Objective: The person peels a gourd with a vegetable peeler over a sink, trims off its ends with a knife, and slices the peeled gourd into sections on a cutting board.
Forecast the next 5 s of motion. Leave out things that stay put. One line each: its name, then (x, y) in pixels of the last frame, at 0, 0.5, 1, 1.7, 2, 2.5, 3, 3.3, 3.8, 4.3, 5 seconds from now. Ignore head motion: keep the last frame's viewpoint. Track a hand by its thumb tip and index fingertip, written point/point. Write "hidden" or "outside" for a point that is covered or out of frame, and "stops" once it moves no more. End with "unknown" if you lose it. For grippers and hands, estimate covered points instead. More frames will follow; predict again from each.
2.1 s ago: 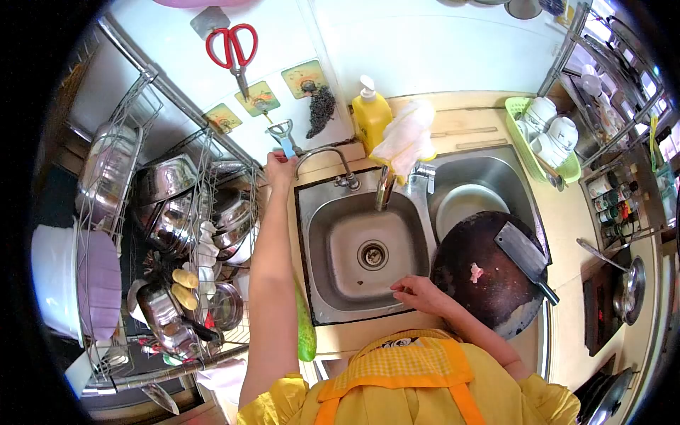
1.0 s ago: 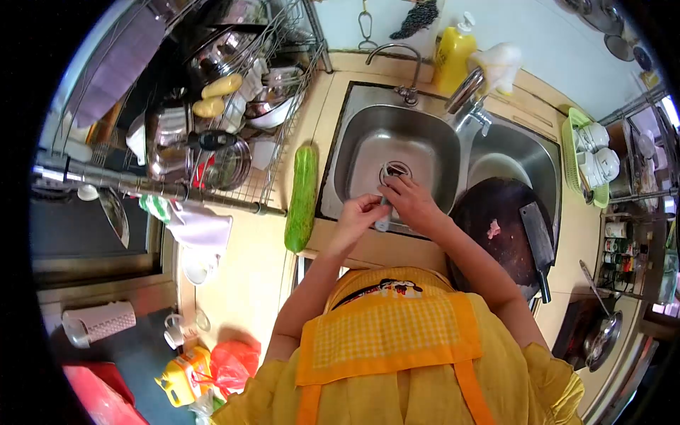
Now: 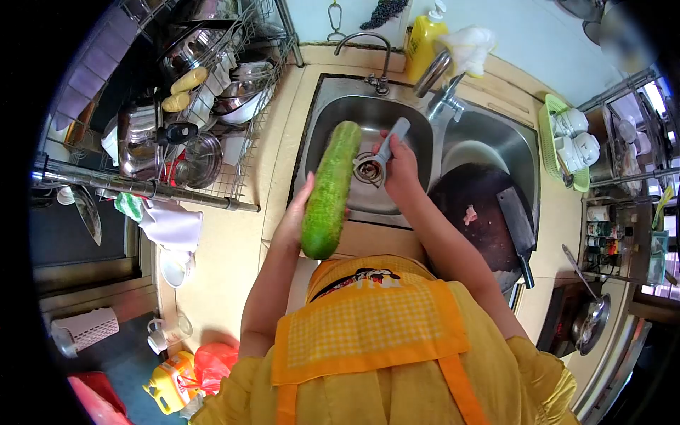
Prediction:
blue-handled vegetable peeler: (384, 153) (364, 150) (399, 161) (377, 141) (395, 167) (380, 157) (378, 163) (376, 167) (407, 151) (404, 152) (403, 147)
long green gourd: (330, 191) (346, 214) (332, 215) (343, 205) (332, 208) (342, 209) (343, 214) (341, 208) (348, 212) (349, 215) (340, 207)
left hand: (311, 174)/(339, 184) (333, 181)/(356, 187) (304, 207)/(340, 213) (329, 183)/(352, 193) (311, 191)/(342, 196) (326, 188)/(351, 202) (325, 201)/(349, 211) (323, 195)/(352, 201) (328, 192)/(357, 209) (329, 190)/(354, 203) (320, 183)/(350, 198)
right hand: (394, 136)/(381, 136) (354, 155)/(370, 149) (396, 143)/(397, 147) (367, 143)/(375, 146) (400, 158)/(399, 163) (381, 145)/(386, 149) (377, 146)/(381, 151) (374, 151)/(372, 154) (403, 143)/(407, 146) (393, 149)/(406, 149) (395, 144)/(409, 143)

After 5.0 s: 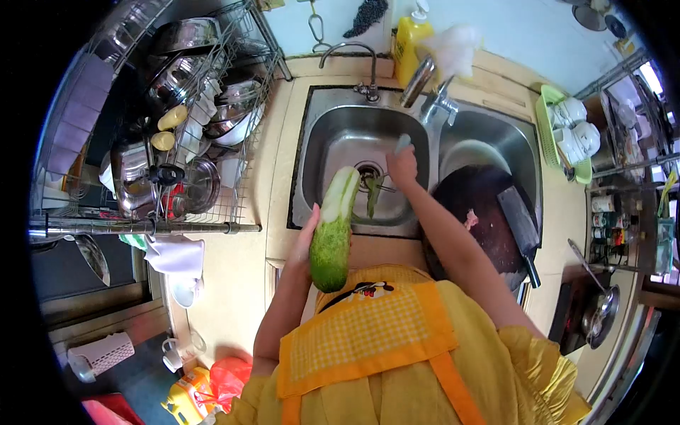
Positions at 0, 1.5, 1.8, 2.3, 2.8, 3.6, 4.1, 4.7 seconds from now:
blue-handled vegetable peeler: (398, 155) (389, 164) (361, 178) (404, 149) (373, 161) (377, 159) (379, 166) (407, 154)
left hand: (315, 204)/(346, 216) (323, 205)/(350, 210) (331, 195)/(361, 205) (309, 210)/(345, 229) (336, 206)/(360, 218) (338, 210)/(364, 223) (331, 202)/(361, 212) (311, 217)/(346, 224)
right hand: (389, 153)/(404, 150) (381, 157)/(384, 161) (350, 177)/(356, 172) (395, 144)/(412, 146) (363, 159)/(374, 156) (364, 158)/(380, 155) (371, 161)/(377, 164) (403, 143)/(414, 150)

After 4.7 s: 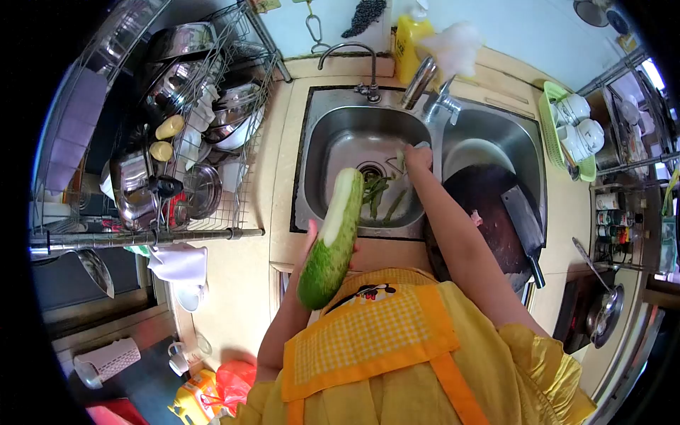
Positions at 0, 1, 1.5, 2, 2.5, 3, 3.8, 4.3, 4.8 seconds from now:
blue-handled vegetable peeler: (409, 154) (409, 155) (370, 176) (409, 158) (408, 142) (377, 158) (397, 160) (375, 155) (366, 162)
long green gourd: (333, 238) (336, 239) (352, 233) (339, 232) (346, 235) (347, 234) (338, 242) stops
left hand: (313, 222)/(349, 228) (318, 222)/(351, 233) (341, 206)/(369, 220) (319, 212)/(355, 219) (331, 215)/(363, 228) (332, 209)/(359, 223) (323, 235)/(353, 240) (334, 236)/(346, 217) (341, 235)/(352, 221)
right hand: (405, 143)/(417, 150) (400, 148)/(416, 153) (358, 175)/(372, 170) (400, 148)/(411, 156) (399, 140)/(412, 146) (366, 156)/(384, 150) (384, 147)/(387, 155) (365, 155)/(375, 148) (359, 157)/(374, 148)

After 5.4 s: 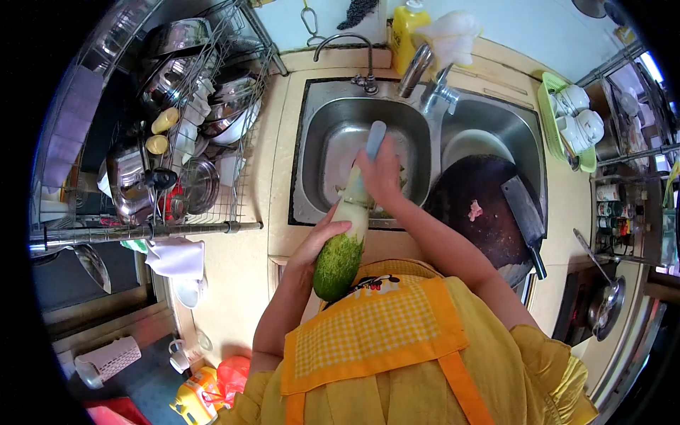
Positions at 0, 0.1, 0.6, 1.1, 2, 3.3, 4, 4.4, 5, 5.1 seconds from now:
blue-handled vegetable peeler: (371, 152) (383, 138) (378, 135) (388, 139) (381, 141) (378, 143) (367, 153) (376, 151) (362, 147) (377, 151)
long green gourd: (345, 234) (344, 231) (340, 225) (344, 216) (340, 204) (323, 212) (324, 215) stops
left hand: (347, 221)/(351, 202) (344, 223)/(350, 201) (344, 234)/(341, 193) (354, 243)/(351, 201) (344, 227)/(329, 197) (330, 223)/(321, 193) (328, 221)/(329, 194) (328, 218)/(323, 196) (329, 216)/(319, 193) (334, 217)/(322, 196)
right hand: (359, 154)/(374, 145) (371, 133)/(388, 129) (368, 132)/(370, 134) (378, 135)/(379, 141) (373, 139)/(373, 145) (368, 141)/(370, 143) (355, 154)/(361, 160) (368, 146)/(368, 150) (355, 144)/(355, 150) (363, 158)/(368, 161)

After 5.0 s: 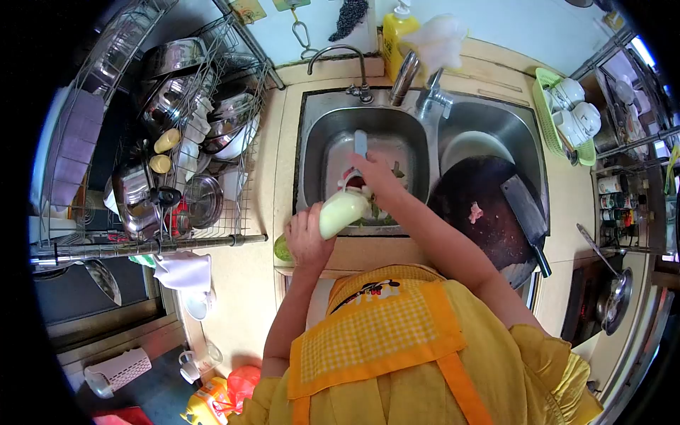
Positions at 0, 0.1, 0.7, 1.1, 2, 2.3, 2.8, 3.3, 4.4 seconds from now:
blue-handled vegetable peeler: (359, 157) (375, 159) (387, 138) (358, 152) (367, 144) (384, 147) (376, 163) (382, 143) (359, 162)
long green gourd: (324, 223) (328, 226) (327, 227) (331, 219) (333, 225) (338, 222) (326, 231) (322, 236) (338, 227)
left hand: (331, 226)/(319, 204) (335, 226)/(322, 206) (332, 234)/(324, 207) (338, 236)/(320, 206) (347, 245)/(334, 210) (342, 245)/(329, 215) (334, 260)/(342, 219) (300, 203)/(342, 215) (316, 211)/(343, 218)
right hand: (352, 155)/(352, 161) (362, 167)/(367, 170) (374, 138)/(383, 143) (349, 146)/(352, 154) (359, 141)/(361, 146) (368, 142)/(374, 148) (365, 159)/(367, 165) (372, 136)/(372, 142) (354, 151)/(352, 154)

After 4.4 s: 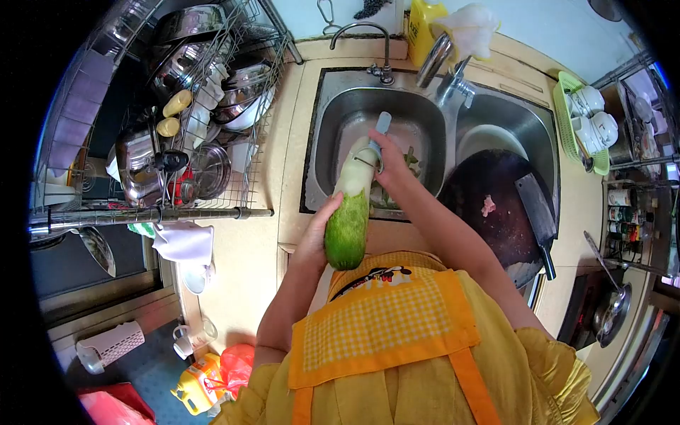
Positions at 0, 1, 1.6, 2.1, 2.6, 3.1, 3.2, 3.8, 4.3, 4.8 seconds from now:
blue-handled vegetable peeler: (376, 141) (405, 134) (361, 142) (393, 128) (461, 117) (426, 116) (411, 109) (396, 107) (435, 119) (475, 117)
long green gourd: (351, 206) (338, 202) (342, 185) (333, 181) (334, 186) (328, 185) (330, 185) (345, 178) (393, 146) (399, 131)
left hand: (330, 188)/(356, 197) (311, 199)/(348, 197) (352, 210)/(323, 169) (346, 206)/(312, 166) (346, 209)/(316, 173) (341, 204)/(310, 173) (341, 205)/(312, 173) (355, 199)/(329, 164) (399, 141)/(386, 116) (387, 116)/(405, 118)
right hand: (372, 130)/(370, 133) (401, 124)/(397, 131) (343, 161)/(357, 154) (380, 136)/(380, 141) (467, 110)/(468, 107) (431, 105)/(419, 104) (409, 98)/(403, 96) (390, 95)/(383, 94) (439, 120)/(427, 118) (479, 102)/(476, 108)

